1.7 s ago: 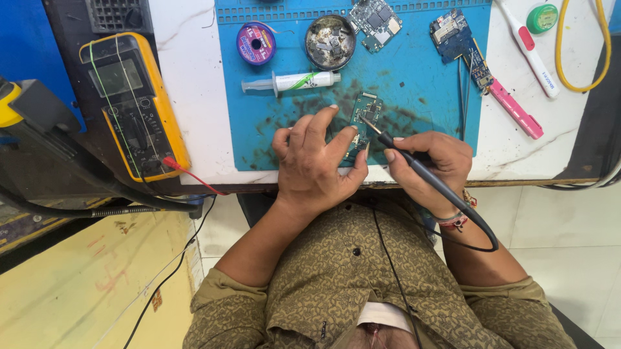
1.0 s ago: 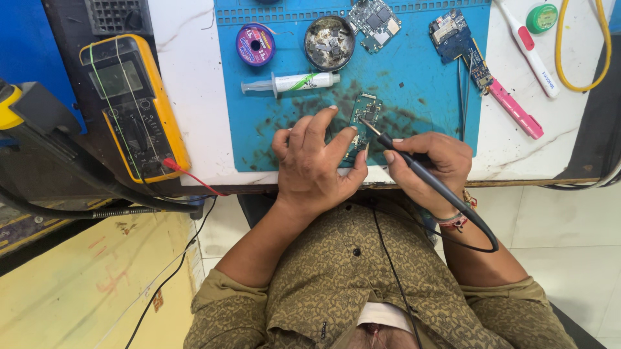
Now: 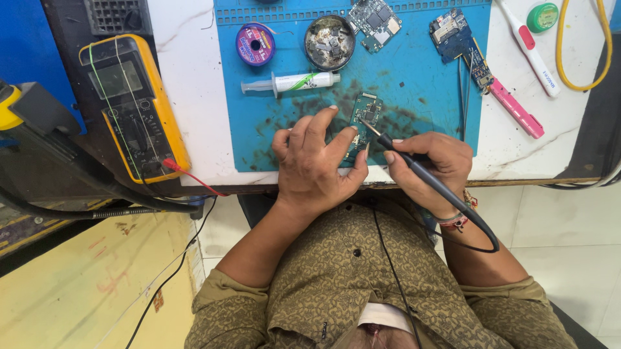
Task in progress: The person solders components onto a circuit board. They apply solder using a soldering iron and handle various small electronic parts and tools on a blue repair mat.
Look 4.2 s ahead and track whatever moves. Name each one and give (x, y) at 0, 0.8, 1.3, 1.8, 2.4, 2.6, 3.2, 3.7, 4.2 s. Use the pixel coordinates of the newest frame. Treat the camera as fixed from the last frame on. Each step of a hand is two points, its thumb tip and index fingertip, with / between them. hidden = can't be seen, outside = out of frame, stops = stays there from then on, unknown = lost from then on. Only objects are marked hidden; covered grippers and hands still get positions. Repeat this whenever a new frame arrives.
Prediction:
grey soldering iron: (423, 174) (430, 168) (428, 169) (425, 168) (412, 174) stops
left hand: (362, 155)/(350, 131) (347, 155)/(345, 115) (346, 148)/(346, 106) (352, 141)/(344, 111) (350, 143)/(344, 122) stops
right hand: (389, 153)/(398, 144) (405, 147)/(411, 138) (400, 144)/(410, 139) (393, 140)/(403, 136) (378, 149)/(389, 143) stops

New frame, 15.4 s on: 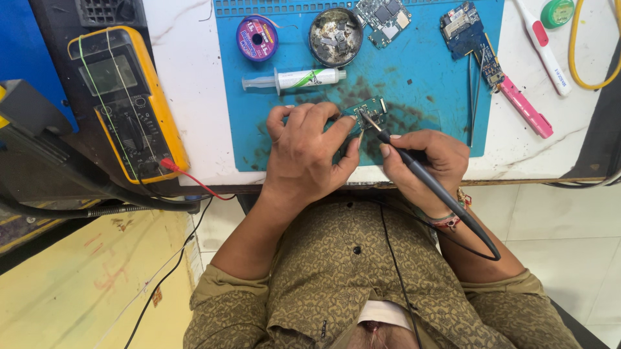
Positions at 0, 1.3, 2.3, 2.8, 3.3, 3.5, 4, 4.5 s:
grey soldering iron: (421, 173) (451, 135) hidden hidden hidden outside stops
long green circuit board: (356, 119) (352, 109) (340, 129) (356, 110) (356, 110) (356, 110) (348, 108) (342, 106)
tool drawer: hidden hidden hidden hidden hidden hidden (498, 205) (493, 224)
left hand: (356, 142)/(350, 122) (353, 147)/(350, 125) (328, 155)/(324, 133) (213, 226)/(193, 194) (303, 229)/(292, 227) (319, 203)/(314, 200) (341, 170)/(337, 154) (343, 169)/(339, 158)
right hand: (388, 145)/(397, 139) (422, 101)/(432, 98) unknown

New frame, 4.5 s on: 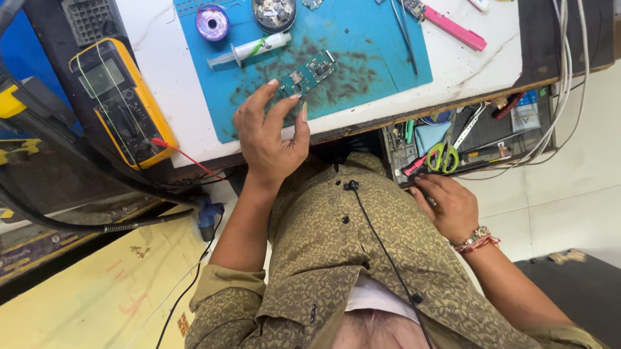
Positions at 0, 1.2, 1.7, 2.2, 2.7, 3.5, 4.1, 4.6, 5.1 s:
long green circuit board: (306, 77) (308, 75) (306, 75) (314, 78) (317, 79) (318, 81) (316, 80) (320, 80) (325, 79)
tool drawer: (468, 145) (460, 128) stops
left hand: (302, 113)/(293, 99) (305, 107)/(295, 94) (304, 104)/(295, 88) (305, 97)/(287, 65) (303, 96)/(288, 69) (304, 97)/(289, 70) (303, 96)/(288, 71) (306, 97)/(291, 70) (302, 93)/(297, 72)
right hand: (412, 191)/(417, 182) (436, 140)/(452, 114) (467, 106)/(506, 74) (489, 75)/(507, 51) (454, 85)/(465, 59) (390, 121)/(396, 109) (393, 142)/(404, 119) (407, 146)/(421, 111) (416, 157)/(427, 128)

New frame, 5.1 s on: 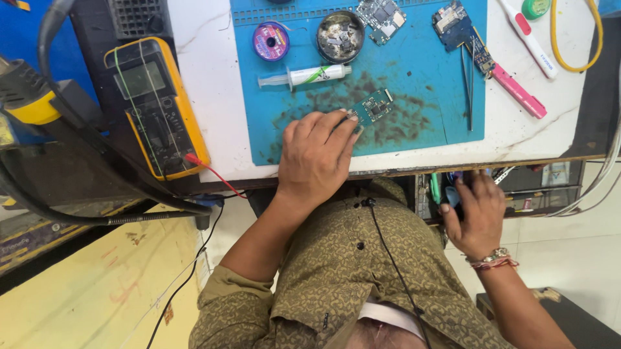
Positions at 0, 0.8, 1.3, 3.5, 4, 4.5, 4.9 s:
metal tweezers: (467, 87) (467, 87) (467, 87) (467, 87) (467, 87) (461, 62) (493, 57)
right hand: (441, 204)/(458, 179) (436, 223)/(445, 217) (430, 188)/(444, 181) unknown

